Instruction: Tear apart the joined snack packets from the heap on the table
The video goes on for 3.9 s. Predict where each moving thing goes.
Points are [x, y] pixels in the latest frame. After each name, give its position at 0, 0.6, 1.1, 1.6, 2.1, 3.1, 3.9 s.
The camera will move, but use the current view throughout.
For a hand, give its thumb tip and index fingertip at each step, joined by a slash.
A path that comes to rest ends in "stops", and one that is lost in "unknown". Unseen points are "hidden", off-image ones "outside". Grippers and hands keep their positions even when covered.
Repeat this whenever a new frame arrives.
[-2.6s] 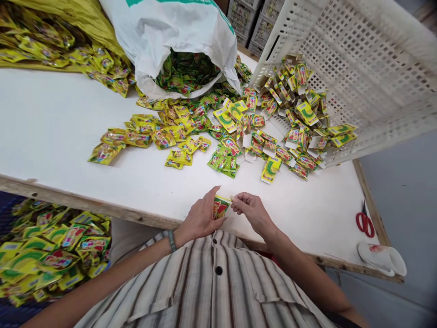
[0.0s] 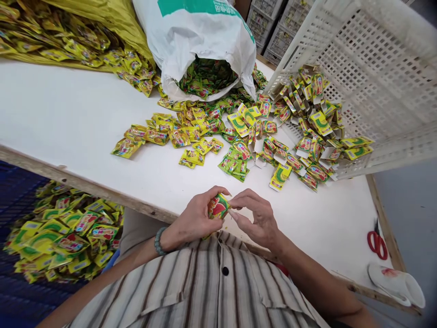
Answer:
small yellow snack packet: [193, 158] [193, 158] [193, 158] [193, 158] [193, 158] [221, 173] [216, 172]
small green snack packet: [228, 163] [228, 163] [228, 163] [228, 163] [228, 163] [236, 174] [233, 172]
left hand: [219, 220]/[230, 198] [224, 195]/[222, 181] [218, 189]/[217, 178] unknown
right hand: [233, 214]/[227, 207] [228, 195]/[227, 186] [213, 205]/[217, 180] [234, 166]/[231, 160] [220, 178]/[221, 163] [235, 175]/[230, 166] [231, 174]/[231, 178]

